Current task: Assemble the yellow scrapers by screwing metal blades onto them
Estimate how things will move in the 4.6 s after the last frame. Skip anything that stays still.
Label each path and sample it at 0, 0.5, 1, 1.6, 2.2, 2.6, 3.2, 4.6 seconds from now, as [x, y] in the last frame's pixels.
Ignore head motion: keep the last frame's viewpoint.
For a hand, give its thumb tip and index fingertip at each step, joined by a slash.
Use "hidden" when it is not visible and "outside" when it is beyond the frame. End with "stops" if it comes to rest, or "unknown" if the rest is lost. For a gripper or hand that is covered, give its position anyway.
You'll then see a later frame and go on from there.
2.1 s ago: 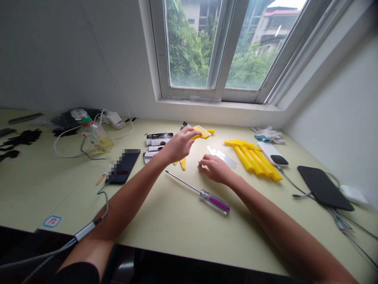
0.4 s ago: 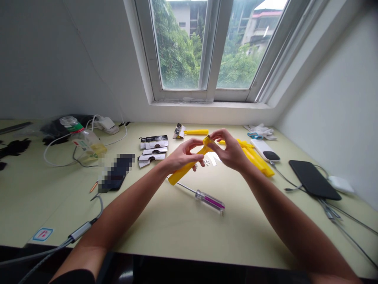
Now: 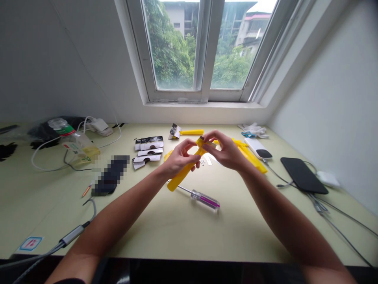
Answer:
yellow scraper: [185, 169] [186, 171] [182, 166] [164, 151] [169, 153] [169, 155] stops
purple-handled screwdriver: [194, 195] [194, 195] [194, 195] [209, 176] [225, 133] [224, 132] [222, 133] hidden
left hand: [203, 157]/[198, 149] [203, 157]/[198, 150] [195, 147]/[191, 141] [173, 133]/[168, 129] [180, 137]/[174, 133] stops
right hand: [203, 146]/[205, 142] [203, 146]/[203, 145] [202, 154]/[204, 152] [220, 174]/[216, 170] [233, 137]/[229, 129] [232, 138]/[228, 130] [234, 127]/[238, 121] unknown

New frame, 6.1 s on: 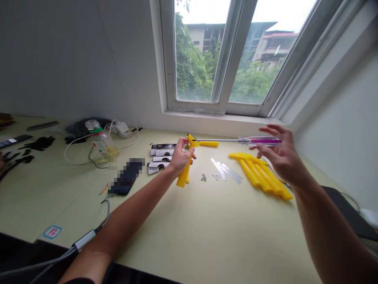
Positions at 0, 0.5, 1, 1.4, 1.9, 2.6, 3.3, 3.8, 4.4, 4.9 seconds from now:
yellow scraper: [186, 166] [186, 167] [184, 165] [183, 161] [170, 145] [155, 137] [151, 137] [173, 143] [185, 149] [193, 149]
purple-handled screwdriver: [243, 140] [242, 143] [246, 142] [250, 141] [205, 195] [214, 202] stops
black and white cardboard sleeve: [162, 148] [162, 148] [162, 148] [162, 148] [162, 148] [169, 147] [170, 150] [197, 168] [195, 168] [197, 159]
left hand: [198, 148]/[192, 143] [197, 149]/[192, 144] [195, 147]/[190, 143] [192, 144]/[188, 137] [171, 131]/[168, 123] [154, 126]/[147, 122] [150, 123]/[143, 120] [170, 131]/[168, 129] [187, 139]/[185, 139] [196, 139]/[195, 137]

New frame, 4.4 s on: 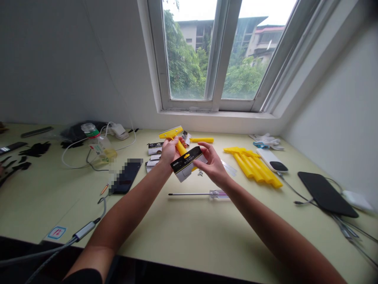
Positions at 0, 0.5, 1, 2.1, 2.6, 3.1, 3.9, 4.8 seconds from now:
yellow scraper: [179, 146] [186, 145] [205, 171] [201, 137] [202, 134] [203, 134] [200, 134] [200, 134]
black and white cardboard sleeve: [188, 163] [190, 154] [202, 146] [188, 140] [192, 138] [192, 138] [189, 137] [189, 137]
left hand: [181, 136]/[179, 137] [189, 136]/[188, 135] [191, 139]/[192, 132] [191, 150]/[189, 144] [196, 147]/[192, 143] [193, 142]/[191, 137] [191, 176]/[193, 176] unknown
right hand: [193, 161]/[197, 147] [195, 154]/[199, 152] [208, 145]/[215, 145] unknown

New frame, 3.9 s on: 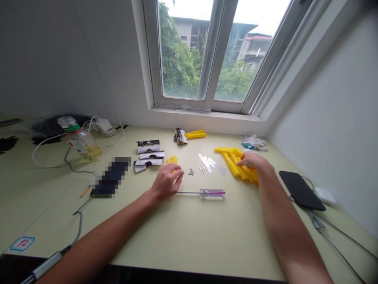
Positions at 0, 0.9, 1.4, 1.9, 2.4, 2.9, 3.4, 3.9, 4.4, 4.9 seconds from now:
yellow scraper: [230, 162] [231, 159] [176, 164] [176, 167] [177, 167] [177, 167] [178, 169] [189, 181] [189, 184] [182, 197]
metal scraper blade: hidden hidden hidden [205, 162] [204, 166] [204, 163] [207, 159] [201, 155] [204, 159] [194, 169]
right hand: [238, 164]/[242, 165] [226, 151]/[226, 146] [203, 161]/[199, 159] [205, 162]/[207, 159] [206, 166]/[209, 168] [207, 168]/[208, 169] [206, 159]/[207, 154] [201, 156]/[201, 147] [205, 162]/[198, 149] [195, 170]/[190, 168]

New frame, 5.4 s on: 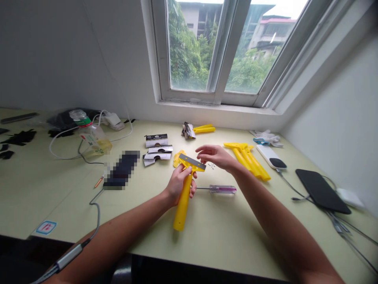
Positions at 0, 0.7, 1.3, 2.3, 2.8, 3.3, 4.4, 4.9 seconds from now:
yellow scraper: [186, 192] [172, 173] [179, 185] [184, 193] [185, 195] [183, 195] [181, 189] [181, 191]
metal scraper blade: [193, 162] [172, 147] [189, 156] [194, 159] stops
yellow plastic clamp plate: [185, 162] [184, 163] [218, 145] [199, 167] [196, 167] [198, 168] [190, 162] [191, 163]
left hand: [193, 167]/[193, 169] [175, 151]/[174, 153] [188, 160]/[187, 163] [196, 169]/[196, 171] [197, 168]/[197, 171] [200, 170]/[197, 175] [194, 163]/[189, 168] [195, 164]/[190, 169]
right hand: [200, 158]/[196, 154] [183, 164]/[187, 162] [219, 149]/[217, 151] [199, 163]/[197, 162] [197, 164]/[199, 164] [197, 166]/[201, 168] [211, 163]/[210, 165] [209, 164]/[208, 167]

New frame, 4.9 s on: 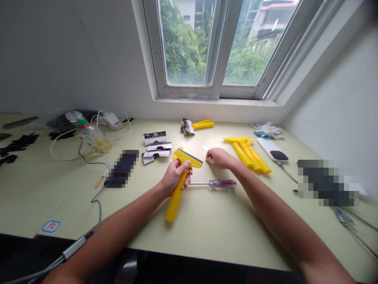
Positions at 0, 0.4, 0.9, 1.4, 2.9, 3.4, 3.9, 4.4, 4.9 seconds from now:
yellow scraper: [179, 187] [179, 188] [181, 195] [180, 201] [177, 151] [179, 155] [184, 160] [187, 162] [179, 153]
metal scraper blade: [190, 155] [192, 157] [191, 157] hidden [186, 145] [190, 150] [196, 154] [199, 157] [190, 148]
yellow plastic clamp plate: [188, 159] [190, 161] [195, 167] [197, 171] hidden hidden hidden hidden hidden
left hand: [192, 160]/[188, 165] [193, 162]/[190, 167] [199, 167]/[195, 173] [203, 173]/[197, 179] [179, 157]/[185, 146] [180, 161]/[186, 152] [183, 165]/[191, 158] [184, 168]/[193, 162] [179, 160]/[188, 150]
right hand: [208, 160]/[207, 162] [207, 160]/[205, 162] [196, 160]/[195, 159] [195, 163]/[193, 160] [205, 160]/[201, 162] [204, 163]/[203, 165] [198, 151]/[199, 158] [197, 154]/[202, 161] [203, 165]/[203, 164]

